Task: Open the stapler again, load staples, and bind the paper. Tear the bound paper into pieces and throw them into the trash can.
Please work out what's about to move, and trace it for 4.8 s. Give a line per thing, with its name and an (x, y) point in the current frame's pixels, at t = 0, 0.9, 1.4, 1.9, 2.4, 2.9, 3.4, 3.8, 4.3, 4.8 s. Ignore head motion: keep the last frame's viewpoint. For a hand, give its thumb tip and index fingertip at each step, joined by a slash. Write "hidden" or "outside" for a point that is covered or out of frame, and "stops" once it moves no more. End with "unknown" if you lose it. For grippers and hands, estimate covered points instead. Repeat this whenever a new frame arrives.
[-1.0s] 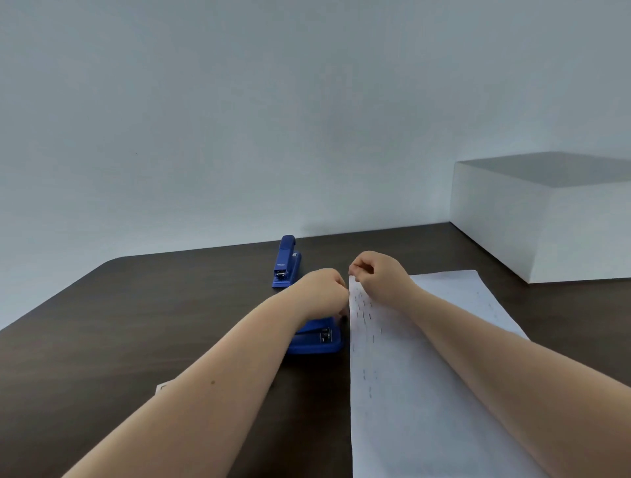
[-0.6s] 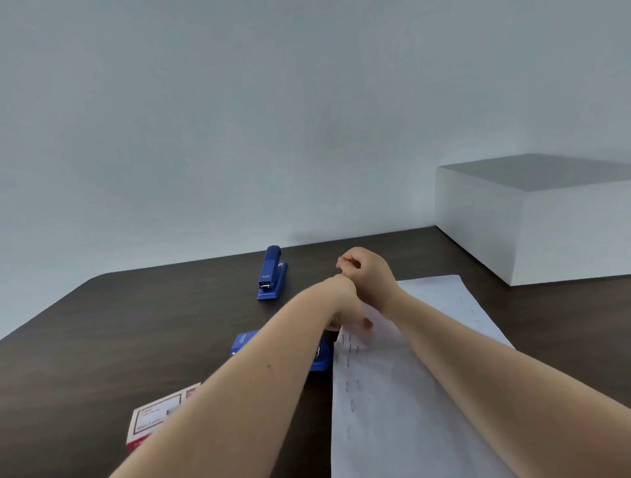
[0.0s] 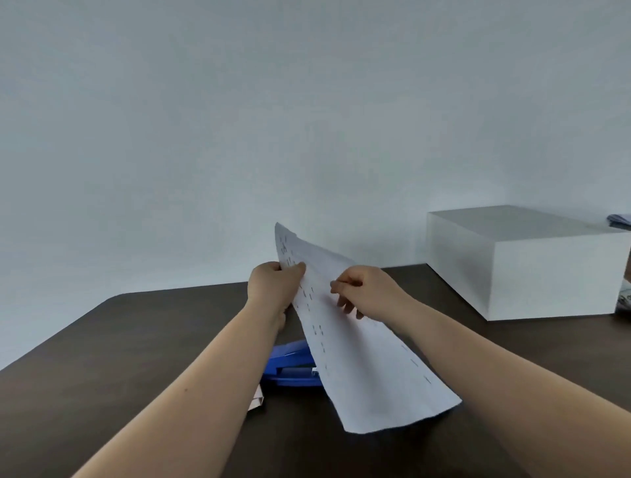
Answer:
stapled white paper sheets: (360, 345) (329, 365) (344, 396) outside hidden hidden hidden outside outside hidden
left hand: (303, 266)/(302, 274) (266, 274)/(272, 300) (287, 294)/(284, 288) (267, 387)/(278, 373) outside outside outside outside outside outside
right hand: (333, 282)/(330, 292) (348, 303)/(328, 285) (371, 304)/(362, 293) (425, 367)/(403, 335) outside outside outside outside outside outside

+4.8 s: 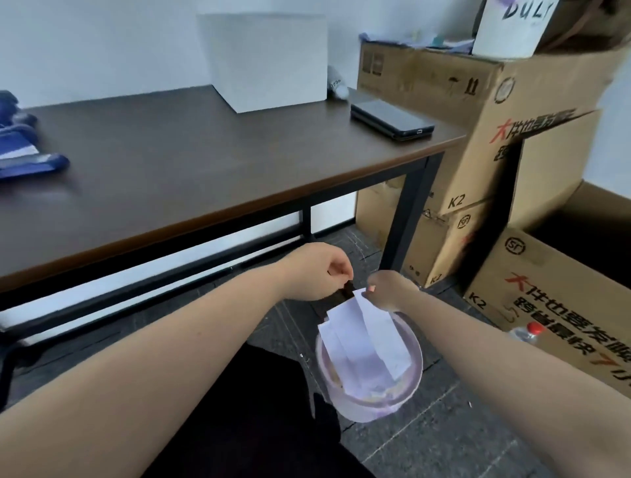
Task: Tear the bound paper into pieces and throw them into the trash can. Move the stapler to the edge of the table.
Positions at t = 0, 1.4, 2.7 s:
blue stapler with rounded top: (22, 155) (23, 156) (28, 104)
left hand: (348, 275)/(354, 279) outside (45, 93)/(30, 87)
right hand: (361, 291)/(372, 298) (73, 152)/(88, 154) (76, 123)/(87, 127)

